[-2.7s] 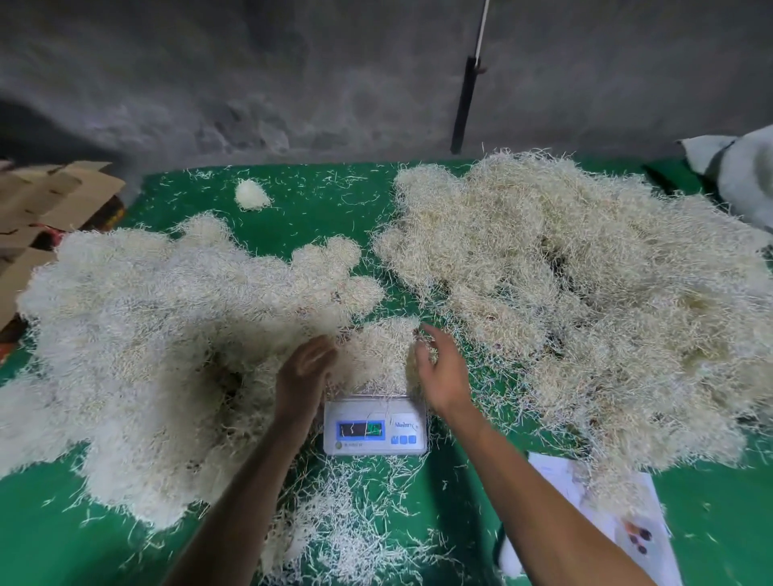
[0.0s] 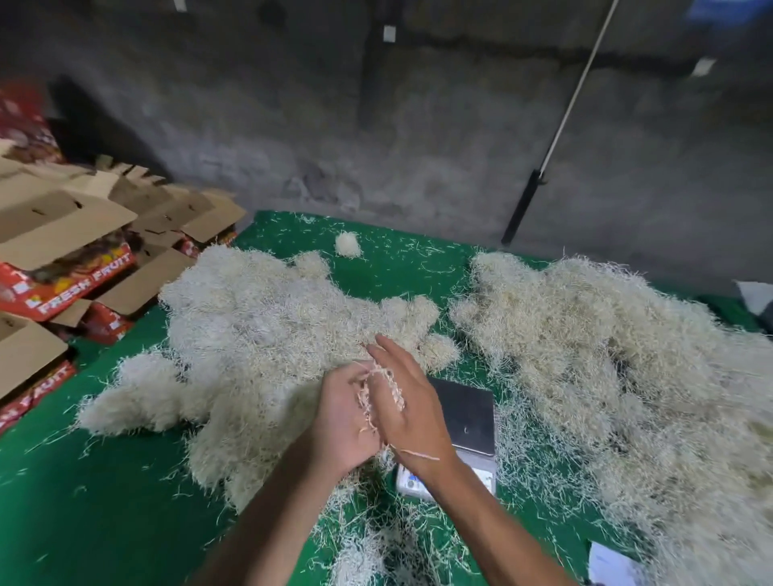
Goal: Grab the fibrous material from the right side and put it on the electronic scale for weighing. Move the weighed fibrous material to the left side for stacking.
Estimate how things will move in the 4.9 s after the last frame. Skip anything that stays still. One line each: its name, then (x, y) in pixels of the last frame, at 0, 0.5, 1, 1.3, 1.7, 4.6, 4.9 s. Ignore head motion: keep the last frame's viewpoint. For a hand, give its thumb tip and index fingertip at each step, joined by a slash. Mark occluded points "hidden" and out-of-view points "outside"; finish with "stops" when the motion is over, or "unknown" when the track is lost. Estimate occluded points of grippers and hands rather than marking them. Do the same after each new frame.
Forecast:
bunch of pale shredded fibers: hidden hidden (411, 301) (351, 285) hidden (371, 287) (371, 287)
bunch of pale shredded fibers: hidden hidden hidden hidden hidden (442, 367) (463, 365)

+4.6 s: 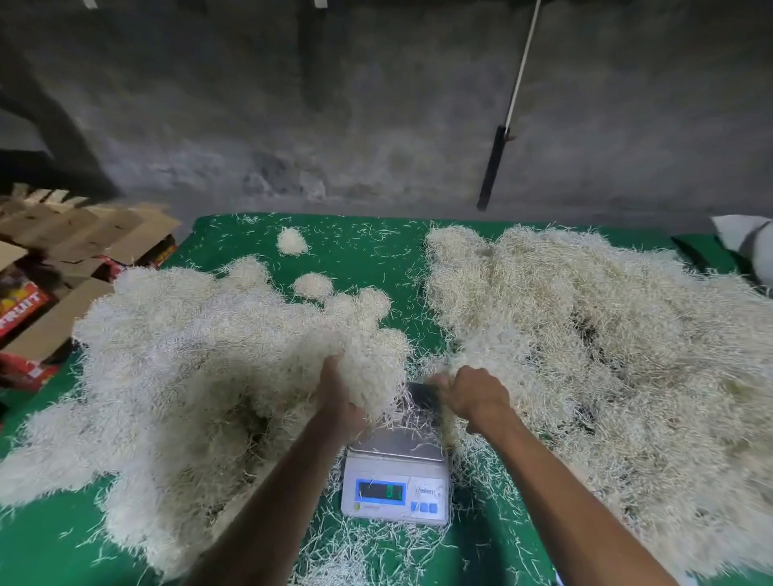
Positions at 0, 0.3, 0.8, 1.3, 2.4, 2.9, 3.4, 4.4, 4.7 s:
bunch of pale shredded fibers: (368, 377) (381, 376) (383, 396) (384, 412) (400, 416) (400, 416) (417, 402) (417, 397) (413, 410)
left hand: (353, 363)/(347, 368) (372, 366)/(385, 375) unknown
right hand: (439, 374)/(460, 404) (385, 357)/(410, 345) (432, 401)/(413, 415) (492, 366)/(479, 373) (449, 417)/(460, 443) (441, 441)/(456, 459) (423, 432)/(449, 420) (555, 361)/(557, 365) (480, 432)/(466, 442)

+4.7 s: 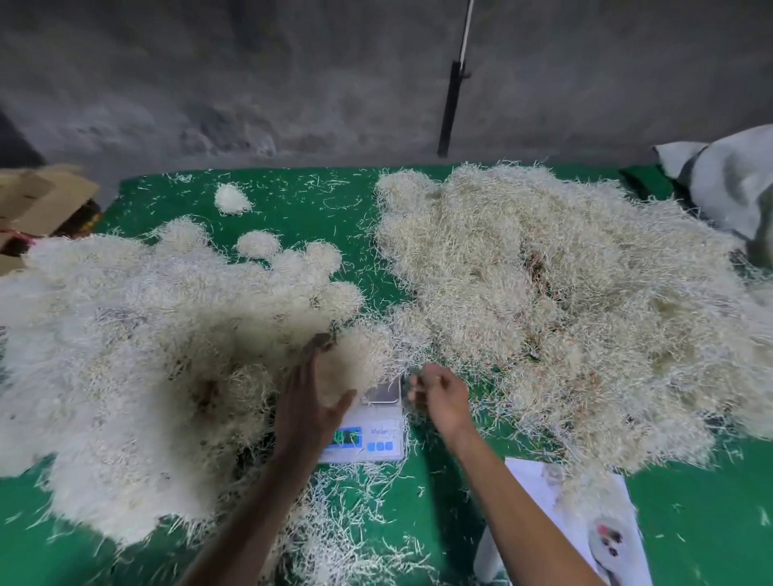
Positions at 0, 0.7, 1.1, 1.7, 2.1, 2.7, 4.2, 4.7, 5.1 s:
bunch of pale shredded fibers: (359, 358) (344, 369) (344, 369) (366, 349) (378, 342) (365, 343) (340, 366) (373, 337) (375, 339)
left hand: (355, 391)/(317, 350) (256, 475)/(291, 471) (275, 465)/(297, 459) (383, 357)/(358, 327) (385, 339)/(376, 318) (371, 345)/(352, 319) (316, 419)/(309, 399) (380, 335)/(359, 325) (382, 324)/(372, 312)
right hand: (426, 370)/(414, 382) (384, 477)/(367, 472) (373, 449)/(361, 448) (371, 328)/(380, 349) (417, 295)/(415, 300) (421, 317)/(413, 318) (392, 384)/(395, 370) (381, 309)/(387, 323) (416, 277)/(416, 287)

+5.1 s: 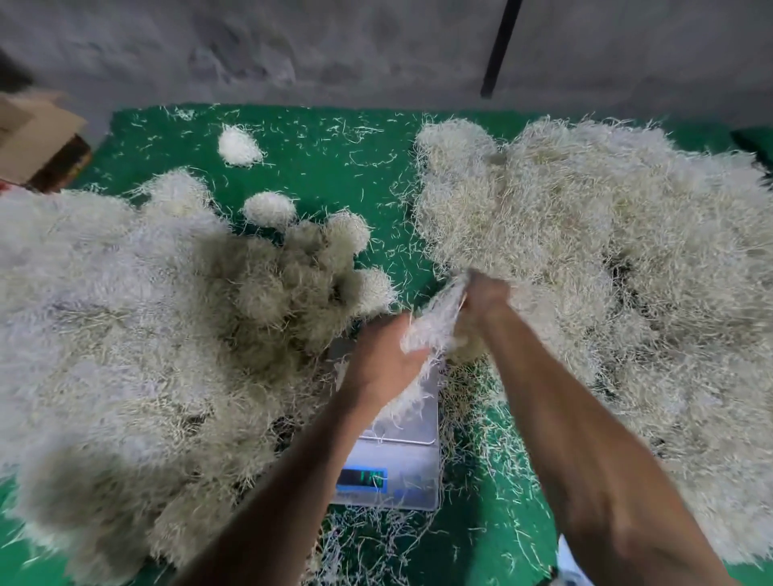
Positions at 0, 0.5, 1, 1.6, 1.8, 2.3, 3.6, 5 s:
bunch of pale shredded fibers: (411, 356) (395, 356) (363, 392) (363, 392) (363, 392) (339, 374) (400, 399) hidden
left hand: (423, 344)/(410, 326) (411, 369)/(377, 326) (317, 538)/(337, 511) (246, 545)/(303, 516) (262, 495)/(300, 476) (317, 344)/(350, 356) (405, 376)/(425, 368) (402, 307)/(442, 323)
right hand: (467, 276)/(464, 286) (486, 291)/(490, 299) (403, 505)/(409, 481) (389, 533)/(389, 508) (414, 428)/(402, 434) (323, 351)/(322, 351) (352, 388)/(348, 336) (476, 338)/(472, 311)

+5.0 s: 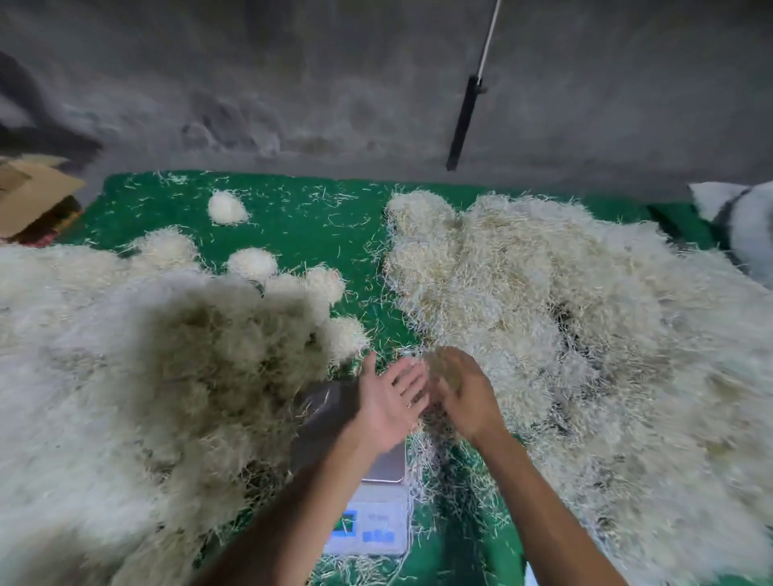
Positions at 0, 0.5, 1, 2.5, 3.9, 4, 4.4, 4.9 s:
bunch of pale shredded fibers: hidden (470, 384) (453, 367) (435, 341) (301, 294) (312, 322) (344, 345) (357, 383)
left hand: (372, 349)/(409, 364) (458, 350)/(454, 353) (456, 345)/(452, 317) (451, 337)/(453, 332) (229, 228)/(254, 230) (274, 268)/(303, 279) (346, 357)/(321, 322) (310, 384)/(309, 376)
right hand: (438, 376)/(434, 353) (503, 375)/(498, 364) (496, 307)/(466, 314) (545, 280)/(543, 290) (446, 279)/(428, 340) (362, 276)/(349, 320) (354, 317)/(383, 285) (403, 357)/(420, 351)

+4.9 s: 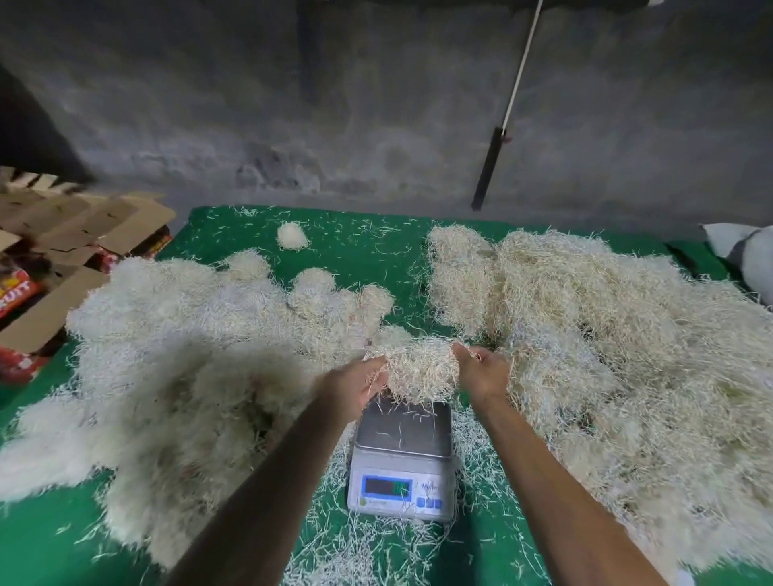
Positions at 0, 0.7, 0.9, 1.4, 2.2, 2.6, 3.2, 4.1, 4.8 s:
bunch of pale shredded fibers: (417, 369) (405, 404) (414, 412) (414, 412) (414, 412) (438, 404) (432, 403) (420, 403) (408, 405)
left hand: (383, 364)/(378, 362) (362, 395)/(354, 383) (346, 422)/(352, 425) (302, 491)/(340, 488) (409, 433)/(408, 421) (446, 419)/(444, 376) (442, 393)/(427, 398) (426, 391)/(417, 381) (403, 415)/(400, 401)
right hand: (455, 349)/(466, 348) (454, 387)/(462, 392) (447, 418)/(466, 409) (434, 507)/(455, 495) (462, 436)/(476, 429) (458, 406)/(459, 419) (514, 338)/(508, 340) (466, 349)/(463, 372) (517, 293)/(524, 295)

